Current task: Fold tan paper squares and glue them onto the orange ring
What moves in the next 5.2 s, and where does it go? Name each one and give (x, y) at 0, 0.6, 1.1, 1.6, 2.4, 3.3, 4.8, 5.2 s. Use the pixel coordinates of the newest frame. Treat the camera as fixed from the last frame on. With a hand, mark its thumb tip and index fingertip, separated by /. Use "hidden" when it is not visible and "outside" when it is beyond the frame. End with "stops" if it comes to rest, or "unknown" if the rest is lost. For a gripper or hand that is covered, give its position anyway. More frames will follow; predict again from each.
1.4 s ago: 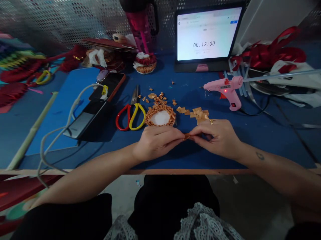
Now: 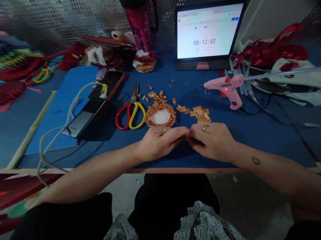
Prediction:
left hand: (182, 138)/(188, 132) (181, 138)/(189, 131) (183, 139)/(184, 130) (181, 140)/(181, 143) (181, 142)/(180, 146) (180, 143)/(175, 149) (182, 143)/(184, 142) (181, 143)/(181, 146)
right hand: (190, 139)/(190, 137) (189, 142)/(183, 140) (194, 138)/(189, 136) (191, 141)/(187, 139) (191, 142)/(192, 143) (189, 144)/(189, 144) (192, 142)/(189, 141) (191, 143)/(189, 141)

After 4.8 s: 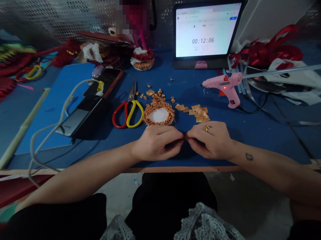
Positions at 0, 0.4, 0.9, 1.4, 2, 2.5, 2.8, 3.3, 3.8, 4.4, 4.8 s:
folded tan paper square: (185, 136) (185, 136) hidden hidden (151, 91) hidden hidden hidden hidden hidden hidden
tan paper square: hidden hidden hidden hidden hidden (199, 117) (201, 120) (195, 133) (192, 130) stops
left hand: (180, 141)/(183, 140) (180, 141)/(180, 144) (180, 144)/(174, 150) (175, 129)/(179, 128) (150, 90)/(152, 85) (168, 128)/(178, 127) (173, 130)/(182, 128) (180, 149)/(190, 142) (183, 152)/(190, 140) stops
right hand: (190, 140)/(188, 139) (189, 141)/(187, 139) (188, 144)/(189, 146) (192, 136)/(190, 133) (204, 114)/(204, 113) (205, 119)/(204, 118) (205, 119)/(200, 119) (202, 129)/(197, 131) (199, 127)/(201, 130) (238, 118)/(238, 115) (219, 101)/(224, 96)

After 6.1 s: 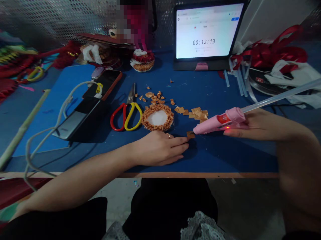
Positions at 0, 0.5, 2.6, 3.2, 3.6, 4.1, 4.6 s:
pink hot glue gun: (225, 121) (227, 121) hidden (230, 86) (223, 93) (210, 96) (249, 63)
right hand: (228, 135)/(213, 123) (231, 136)/(220, 127) unknown

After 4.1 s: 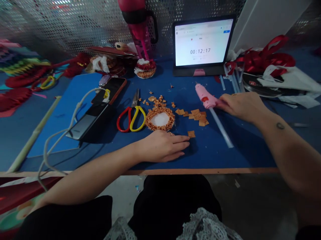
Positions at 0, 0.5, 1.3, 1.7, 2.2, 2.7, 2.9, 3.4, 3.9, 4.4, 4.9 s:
pink hot glue gun: (207, 98) (239, 69) (221, 83) stops
left hand: (182, 154)/(189, 146) (183, 154)/(189, 146) (182, 154)/(189, 145) (182, 154)/(189, 145) (182, 154)/(189, 145) (183, 153)/(189, 145) (183, 153)/(189, 145) (182, 148)/(187, 142) (184, 142)/(183, 139) (182, 143)/(183, 140) (181, 139)/(182, 138)
right hand: (218, 105)/(224, 103) (241, 79)/(229, 88) (223, 96)/(225, 93) (223, 97)/(228, 88) (210, 126)/(210, 122) (198, 136)/(195, 134) (198, 135)/(195, 134) (199, 133)/(201, 133) (202, 139)/(197, 141) (201, 140)/(198, 142) (195, 134)/(193, 130)

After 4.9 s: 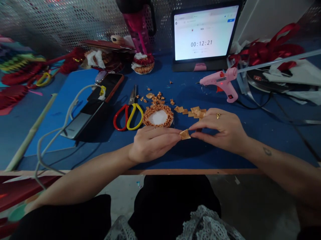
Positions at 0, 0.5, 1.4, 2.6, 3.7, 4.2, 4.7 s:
left hand: (179, 140)/(180, 138) (181, 141)/(183, 140) (180, 138)/(184, 138) (179, 137)/(185, 134) (180, 137)/(183, 136) (177, 141)/(179, 144) (177, 142)/(177, 146)
right hand: (194, 134)/(192, 130) (192, 136)/(190, 133) (194, 136)/(191, 137) (189, 140)/(187, 139) (189, 139)/(186, 136) (187, 143)/(187, 143) (187, 143)/(187, 144)

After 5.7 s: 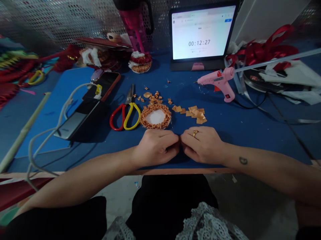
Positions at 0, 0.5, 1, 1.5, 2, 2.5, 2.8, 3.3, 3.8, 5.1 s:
left hand: (174, 142)/(173, 148) (175, 144)/(173, 149) (175, 147)/(173, 152) (176, 144)/(176, 147) (176, 138)/(180, 137) (177, 144)/(174, 148) (176, 145)/(172, 150) (177, 146)/(173, 151) (177, 140)/(180, 139) (156, 115)/(158, 111)
right hand: (184, 144)/(184, 144) (185, 145)/(185, 145) (184, 147)/(185, 148) (185, 144)/(186, 145) (186, 140)/(185, 137) (184, 145)/(187, 145) (182, 148)/(186, 147) (182, 149)/(185, 149) (187, 140)/(186, 138) (203, 114)/(202, 111)

